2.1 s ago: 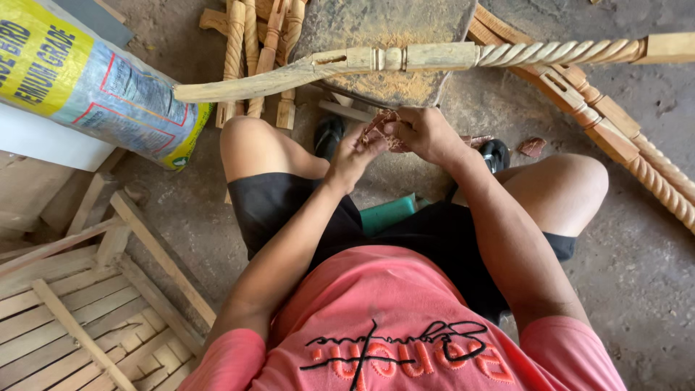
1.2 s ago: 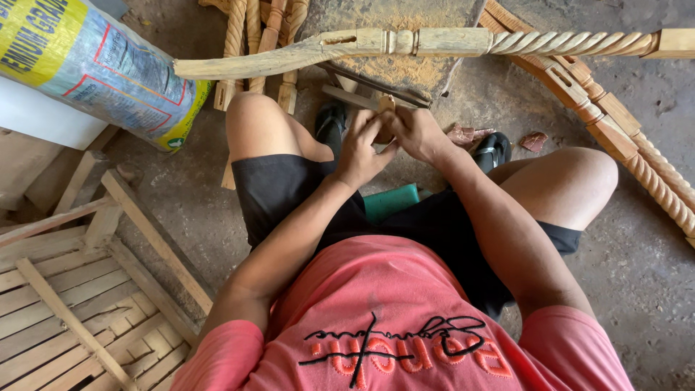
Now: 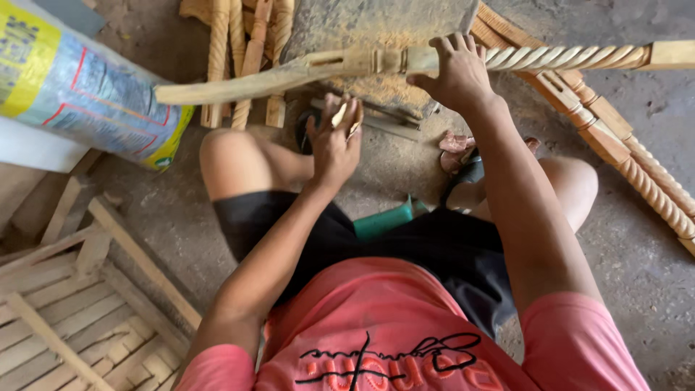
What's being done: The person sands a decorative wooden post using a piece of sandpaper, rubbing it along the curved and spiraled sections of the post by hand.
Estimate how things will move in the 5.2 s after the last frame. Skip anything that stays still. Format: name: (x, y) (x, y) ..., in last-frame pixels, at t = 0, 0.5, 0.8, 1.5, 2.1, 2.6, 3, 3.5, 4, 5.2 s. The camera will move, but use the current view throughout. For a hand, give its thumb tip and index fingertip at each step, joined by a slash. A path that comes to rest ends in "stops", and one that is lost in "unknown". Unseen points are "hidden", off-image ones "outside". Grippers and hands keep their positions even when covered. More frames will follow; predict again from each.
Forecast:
carved wooden post with spiral section: (415, 60) (424, 55) (426, 46) (422, 57) (389, 53) outside outside outside outside (431, 51)
folded reddish-brown sandpaper piece: (345, 117) (369, 65) (371, 46) (372, 59) (358, 35) outside outside outside outside (389, 44)
left hand: (358, 126)/(352, 101) (380, 60)/(379, 36) (389, 36)/(388, 27) (383, 51)/(390, 36) (369, 40)/(362, 35) outside outside outside (444, 10)/outside (398, 70)/(387, 44)
right hand: (412, 81)/(437, 41) (420, 55)/(438, 35) (399, 60)/(435, 36) (399, 72)/(436, 41) (433, 84)/(463, 50) outside (588, 20)/(610, 1) (591, 16)/(597, 1) (515, 110)/(530, 94) (414, 92)/(434, 31)

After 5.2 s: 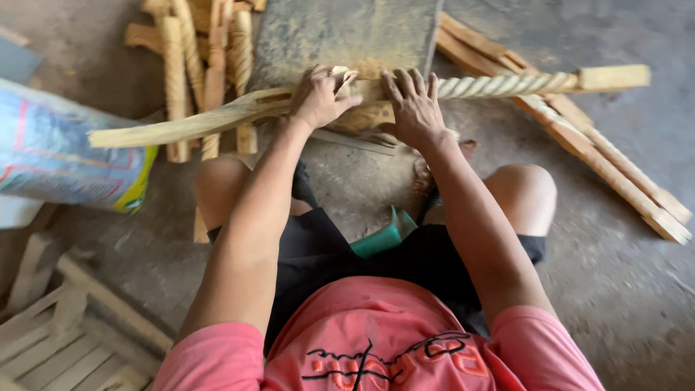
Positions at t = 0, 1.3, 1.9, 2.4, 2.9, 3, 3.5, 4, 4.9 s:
carved wooden post with spiral section: (386, 89) (387, 104) (391, 102) (394, 107) (393, 101) (391, 104) (391, 105) (393, 102) (399, 105)
folded reddish-brown sandpaper piece: (344, 79) (338, 119) (340, 124) (335, 101) (334, 107) (334, 102) (334, 104) (315, 118) (349, 95)
left hand: (355, 105)/(342, 79) (348, 110)/(346, 97) (342, 128)/(346, 104) (342, 100)/(340, 91) (339, 107)/(341, 89) (339, 94)/(333, 73) (340, 101)/(337, 84) (327, 112)/(326, 96) (358, 100)/(359, 100)
right hand: (373, 129)/(386, 70) (363, 128)/(390, 85) (365, 124)/(398, 80) (370, 126)/(401, 85) (367, 118)/(401, 79) (367, 122)/(398, 85) (366, 119)/(399, 89) (369, 117)/(401, 88) (374, 120)/(407, 88)

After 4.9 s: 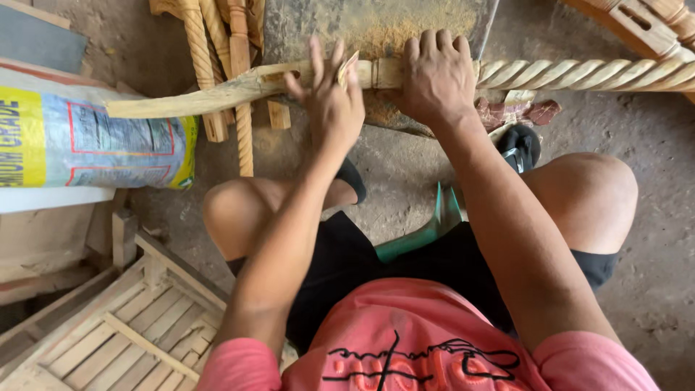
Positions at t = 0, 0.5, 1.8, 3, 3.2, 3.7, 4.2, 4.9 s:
folded reddish-brown sandpaper piece: (346, 70) (353, 58) (308, 83) (337, 63) (350, 87) (358, 57) (356, 100) (360, 79)
left hand: (357, 76)/(360, 73) (352, 66)/(357, 78) (332, 86)/(328, 70) (337, 62)/(337, 43) (359, 87)/(360, 69) (365, 65)/(358, 43) (369, 86)/(367, 60) (372, 79)/(360, 55)
right hand: (379, 97)/(418, 50) (374, 104)/(409, 58) (375, 99)/(410, 50) (373, 104)/(404, 52) (381, 102)/(416, 45) (370, 95)/(405, 51) (380, 90)/(409, 53) (377, 91)/(412, 49)

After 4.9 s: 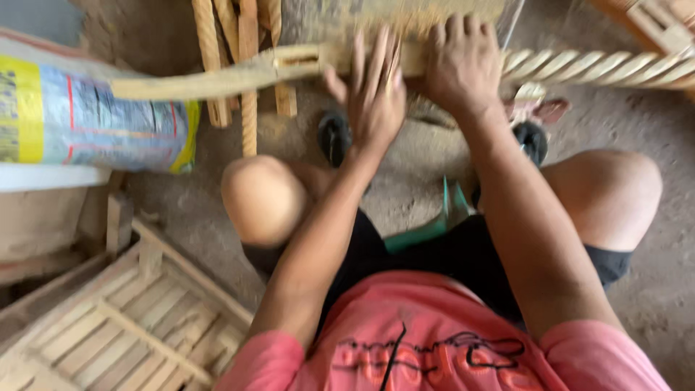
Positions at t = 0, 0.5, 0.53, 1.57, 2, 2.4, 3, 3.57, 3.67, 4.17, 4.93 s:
carved wooden post with spiral section: (431, 60) (437, 59) (436, 58) (431, 85) (431, 85) (431, 85) (431, 85) (431, 85) (431, 85) (431, 85) (449, 30)
folded reddish-brown sandpaper piece: (392, 60) (370, 112) (366, 115) (434, 136) (428, 138) (425, 138) (438, 140) (442, 137) (445, 139) (467, 135) (494, 69)
left hand: (404, 60)/(395, 35) (369, 117)/(371, 111) (364, 118)/(365, 109) (426, 161)/(416, 129) (417, 149)/(409, 111) (409, 128)/(413, 123) (425, 137)/(414, 126) (426, 136)/(419, 124) (426, 136)/(421, 123) (421, 123)/(411, 97) (409, 59)/(385, 20)
right hand: (406, 75)/(445, 36) (404, 81)/(443, 25) (403, 82)/(437, 23) (451, 144)/(447, 144) (437, 142)/(438, 137) (432, 152)/(434, 152) (439, 138)/(445, 128) (430, 148)/(432, 138) (427, 148)/(430, 137) (446, 138)/(456, 118) (481, 72)/(490, 66)

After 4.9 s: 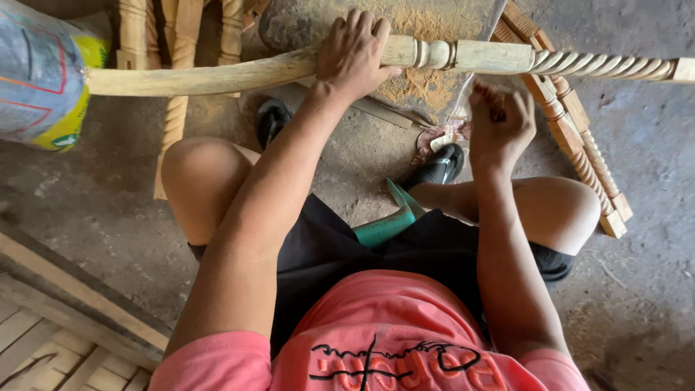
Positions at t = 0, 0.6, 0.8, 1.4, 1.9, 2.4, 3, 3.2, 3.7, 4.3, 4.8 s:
carved wooden post with spiral section: (456, 55) (472, 61) (472, 61) (472, 61) (463, 63) (450, 65) (447, 71) (454, 69) (456, 66) (452, 74) (449, 74)
folded reddish-brown sandpaper piece: (489, 100) (434, 112) (427, 116) (455, 107) (470, 81) (440, 58) (439, 77) (438, 84) hidden hidden hidden
left hand: (392, 72)/(380, 27) (430, 105)/(421, 113) (418, 105)/(420, 106) (448, 106)/(445, 95) (418, 83)/(407, 48) (389, 57)/(386, 50) (394, 58)/(391, 48) (404, 75)/(392, 45) (393, 57)/(386, 50) (393, 60)/(390, 53) (403, 80)/(388, 49)
right hand: (476, 99)/(485, 96) (433, 124)/(435, 98) (437, 111)/(437, 90) (456, 99)/(463, 89) (461, 73)/(463, 80) (447, 40)/(451, 54) (445, 43)/(446, 62) (441, 74)/(443, 94) (442, 36)/(446, 46) (452, 56)/(455, 75) (441, 65)/(445, 81)

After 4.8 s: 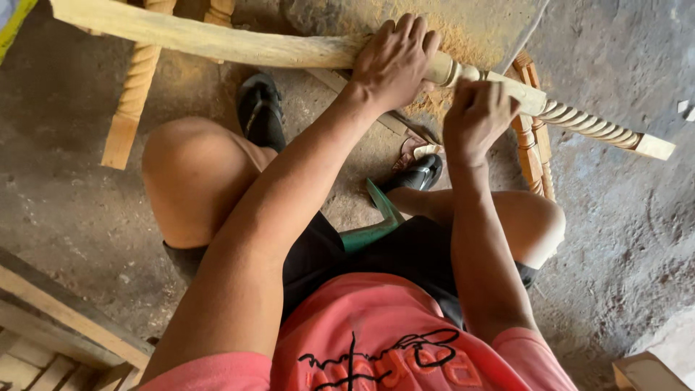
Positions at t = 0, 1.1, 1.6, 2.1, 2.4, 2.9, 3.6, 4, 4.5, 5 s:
carved wooden post with spiral section: (483, 85) (483, 78) (498, 85) (498, 85) (498, 85) (498, 85) (480, 81) (471, 79) (469, 74) (471, 86)
folded reddish-brown sandpaper piece: hidden hidden (463, 134) (465, 112) (451, 119) (456, 113) (475, 96) (468, 79) (471, 64) (465, 88)
left hand: (427, 73)/(425, 36) (416, 60)/(419, 16) (446, 126)/(455, 116) (458, 105)/(463, 96) (442, 100)/(465, 87) (430, 93)/(458, 82) unknown
right hand: (472, 71)/(470, 87) (460, 102)/(460, 116) (479, 123)/(478, 129) (478, 117)/(483, 103) (457, 120)/(478, 91) (428, 134)/(454, 91) (474, 103)/(470, 85) (461, 80)/(470, 56) (466, 70)/(470, 56) (464, 85)/(458, 73)

